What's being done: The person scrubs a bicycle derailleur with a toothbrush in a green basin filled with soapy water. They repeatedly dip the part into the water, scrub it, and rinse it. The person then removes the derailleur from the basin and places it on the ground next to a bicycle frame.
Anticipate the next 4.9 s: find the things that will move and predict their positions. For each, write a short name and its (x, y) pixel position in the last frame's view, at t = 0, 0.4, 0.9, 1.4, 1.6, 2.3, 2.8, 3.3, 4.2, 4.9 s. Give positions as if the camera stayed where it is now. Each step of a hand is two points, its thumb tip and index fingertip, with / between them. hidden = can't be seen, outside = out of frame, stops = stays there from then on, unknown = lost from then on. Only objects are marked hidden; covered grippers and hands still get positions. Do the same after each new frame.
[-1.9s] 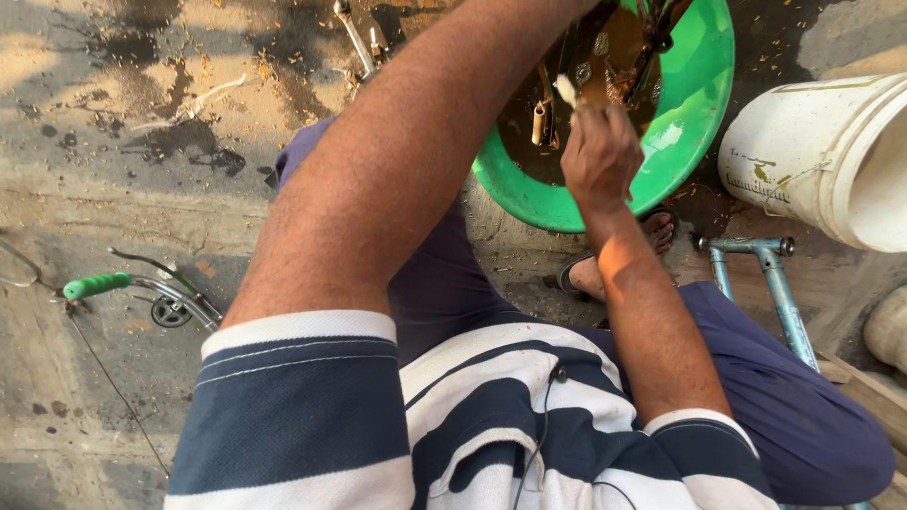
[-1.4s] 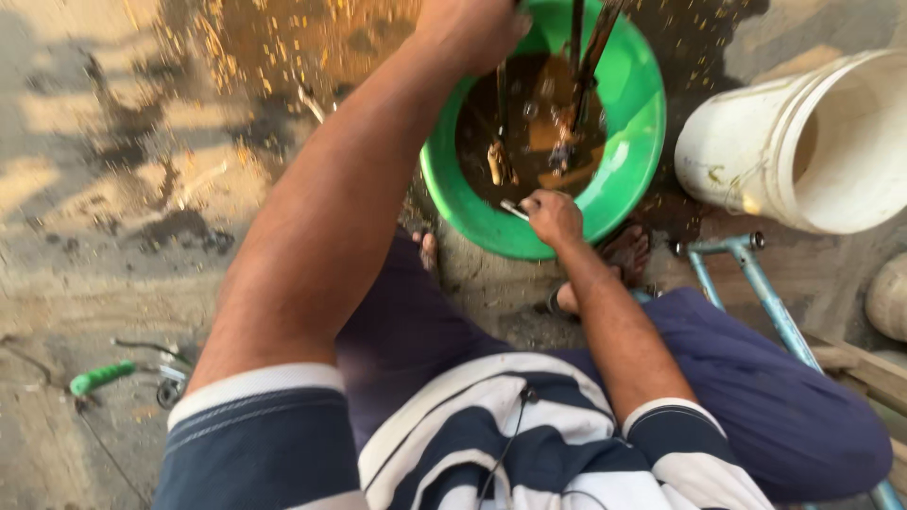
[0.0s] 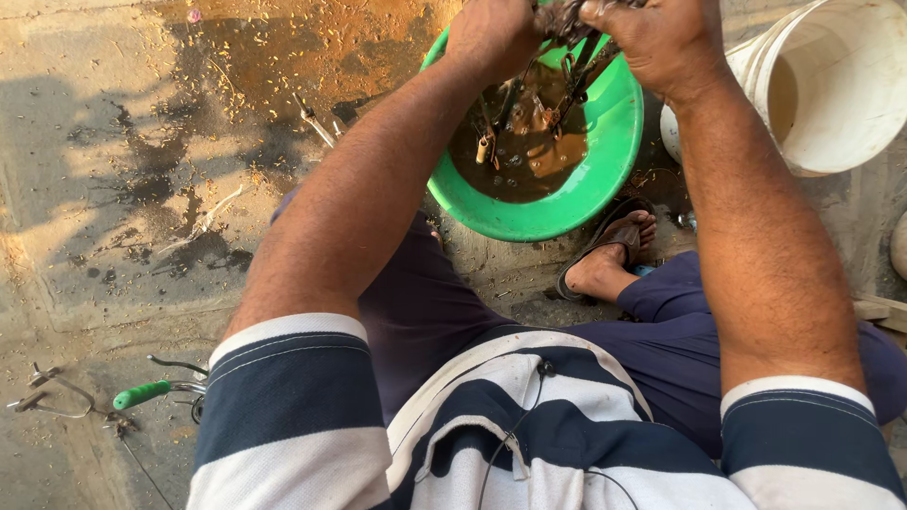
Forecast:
dark rusty metal bicycle stand: (574, 64) (582, 48) (572, 44) (605, 39) (620, 39) (622, 102) (617, 117) (646, 108) (669, 108) (674, 104)
small gray scrubbing wad: (567, 18) (582, 116) (552, 160) (667, 66) (683, 19) (527, 195) hidden hidden (659, 137) hidden
left hand: (534, 30)/(526, 18) (557, 54)/(538, 31) (549, 56)/(529, 43) (564, 53)/(572, 39) (587, 48)/(585, 56) (557, 84)/(579, 58) (590, 74)/(602, 63) (607, 72)/(609, 69) (659, 59)/(652, 62) (667, 61)/(659, 62)
right hand: (593, 13)/(599, 10) (585, 111)/(588, 99) (542, 203)/(541, 177) (634, 82)/(631, 69) (639, 44)/(634, 30) (481, 195)/(487, 179) (644, 169)/(646, 158) (681, 100)/(687, 106) (657, 134)/(659, 131) (671, 104)/(693, 106)

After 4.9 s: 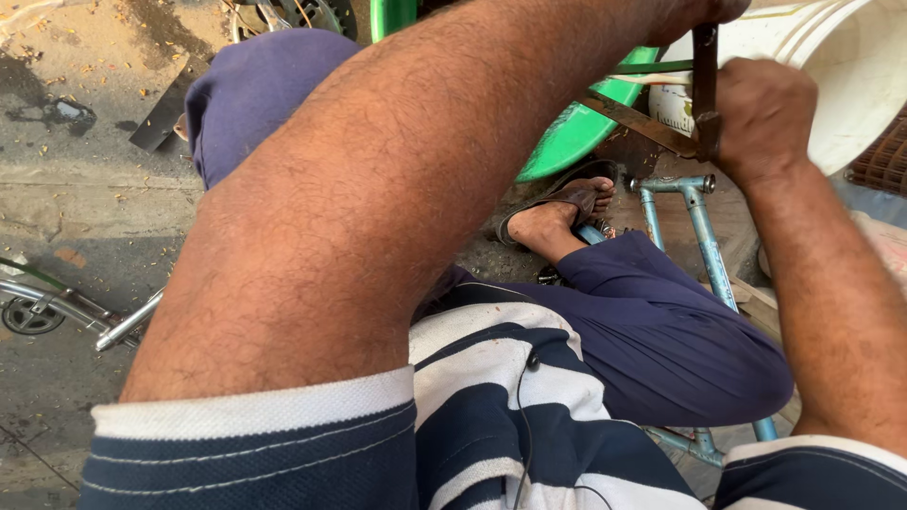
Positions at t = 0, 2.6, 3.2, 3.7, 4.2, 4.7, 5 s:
dark rusty metal bicycle stand: (701, 92) outside outside outside outside outside outside
orange and white toothbrush: (523, 126) (523, 126) (523, 126) (523, 126) (523, 126) (581, 83) hidden
small gray scrubbing wad: hidden (594, 68) (574, 154) hidden outside (883, 210) (883, 210)
left hand: (723, 38)/(711, 33) outside outside (696, 6)/outside outside outside (760, 7)/outside
right hand: (696, 90)/(713, 102) (500, 111)/(498, 71) (510, 125)/(513, 105) (751, 95)/(792, 44) unknown

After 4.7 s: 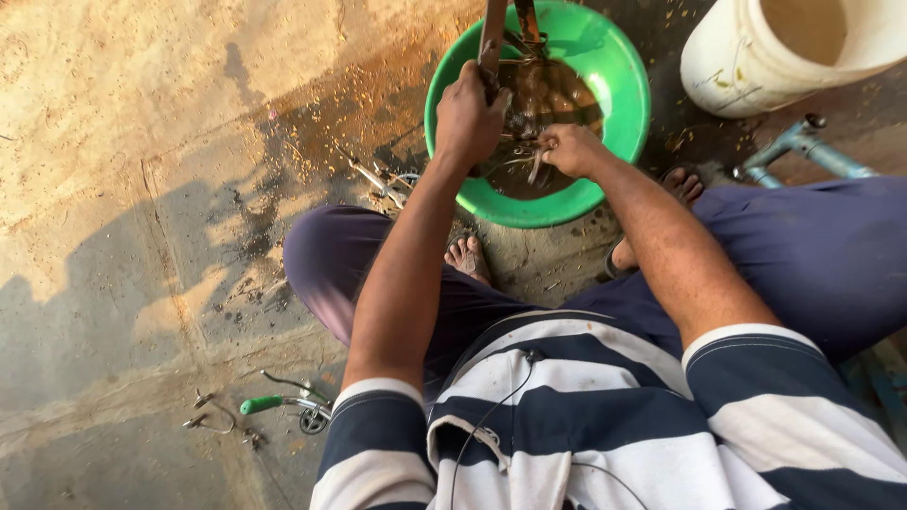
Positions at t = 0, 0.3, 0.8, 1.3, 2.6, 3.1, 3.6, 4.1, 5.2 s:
dark rusty metal bicycle stand: (503, 42) (475, 43) (548, 63) (558, 75) (663, 116) (677, 116) (745, 335) outside (645, 431)
orange and white toothbrush: (537, 163) hidden hidden hidden (488, 141) (502, 154) (465, 141) hidden hidden
left hand: (507, 92)/(483, 81) (477, 96)/(464, 85) (506, 147)/(513, 151) (527, 152)/(541, 159) (542, 152)/(537, 158) (552, 168)/(546, 171) (516, 166)/(516, 165) (532, 161)/(534, 160) (528, 154)/(527, 151)
right hand: (546, 154)/(545, 136) (568, 75)/(554, 108) (585, 41)/(590, 54) (537, 84)/(550, 87) outside/(803, 7) outside/(830, 14) outside outside (684, 414)/(715, 415)

